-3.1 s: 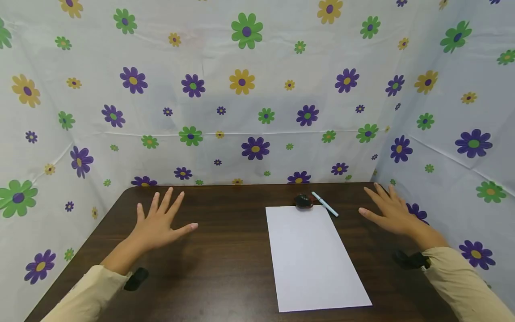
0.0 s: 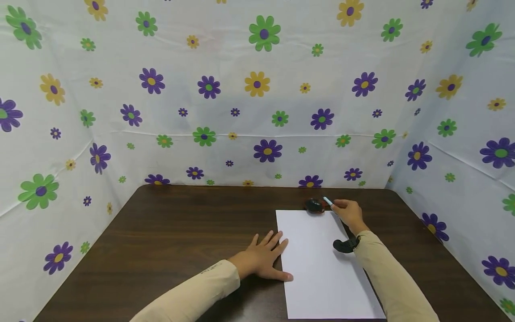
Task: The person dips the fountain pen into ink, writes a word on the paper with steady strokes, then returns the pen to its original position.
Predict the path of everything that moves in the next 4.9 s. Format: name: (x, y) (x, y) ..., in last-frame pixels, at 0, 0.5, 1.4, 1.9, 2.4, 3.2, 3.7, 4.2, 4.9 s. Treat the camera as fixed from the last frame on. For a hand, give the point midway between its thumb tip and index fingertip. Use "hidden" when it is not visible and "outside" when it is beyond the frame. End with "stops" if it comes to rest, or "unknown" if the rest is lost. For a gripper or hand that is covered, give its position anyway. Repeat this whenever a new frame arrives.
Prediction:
light blue fountain pen: (335, 207) (335, 208) (337, 203) (341, 203) (343, 205) (348, 201) (352, 202) (353, 206) (339, 203)
right hand: (335, 206) (335, 208) (337, 201) (340, 198) (344, 196) (348, 196) (344, 199) (343, 204) (328, 204)

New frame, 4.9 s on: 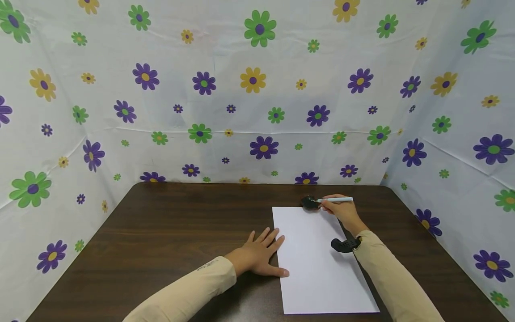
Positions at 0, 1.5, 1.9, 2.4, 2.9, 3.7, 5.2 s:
light blue fountain pen: (335, 199) (328, 198) (328, 200) (325, 199) (329, 199) (328, 199) (322, 228)
right hand: (324, 201) (319, 202) (319, 205) (316, 202) (322, 205) (319, 201) (309, 236)

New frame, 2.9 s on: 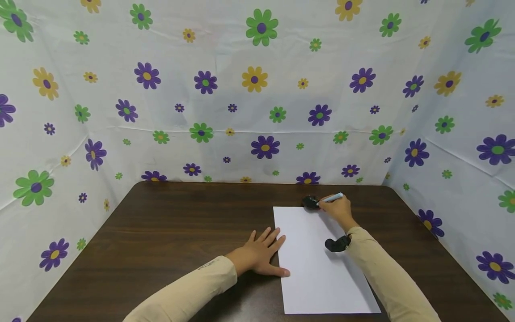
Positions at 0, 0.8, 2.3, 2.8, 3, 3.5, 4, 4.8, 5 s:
light blue fountain pen: (331, 199) (329, 198) (324, 228) (318, 228) (318, 227) (318, 227) (326, 227) (338, 227) (340, 227)
right hand: (323, 205) (320, 201) (310, 235) (306, 236) (307, 236) (307, 236) (314, 236) (327, 236) (328, 235)

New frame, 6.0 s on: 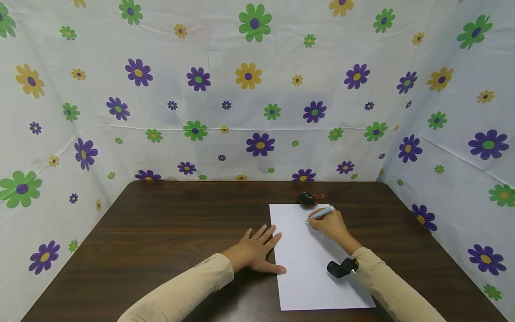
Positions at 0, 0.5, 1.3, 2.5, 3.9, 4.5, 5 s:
light blue fountain pen: (320, 214) (320, 217) (324, 229) (315, 253) (327, 232) (325, 233) (332, 236)
right hand: (310, 221) (311, 223) (314, 234) (303, 257) (315, 239) (315, 239) (321, 243)

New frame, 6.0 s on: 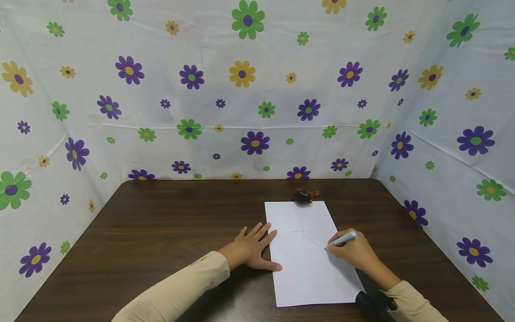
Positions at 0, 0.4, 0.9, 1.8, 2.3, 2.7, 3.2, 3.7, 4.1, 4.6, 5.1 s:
light blue fountain pen: (341, 240) (341, 240) (339, 237) (337, 206) (344, 208) (344, 205) (338, 208) (329, 201) (324, 201) stops
right hand: (331, 249) (331, 249) (331, 248) (324, 209) (335, 205) (344, 199) (341, 196) (329, 198) (324, 199) stops

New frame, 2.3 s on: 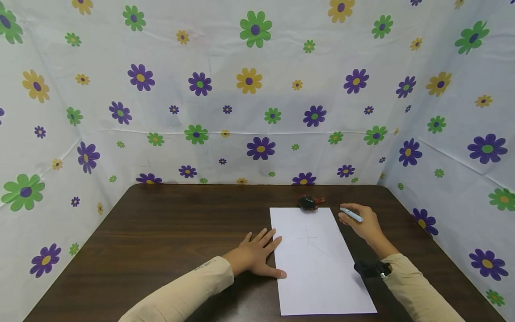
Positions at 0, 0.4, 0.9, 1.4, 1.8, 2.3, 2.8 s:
light blue fountain pen: (351, 215) (351, 212) (344, 214) (335, 207) (330, 207) stops
right hand: (341, 211) (351, 205) (348, 203) (335, 205) (330, 205) stops

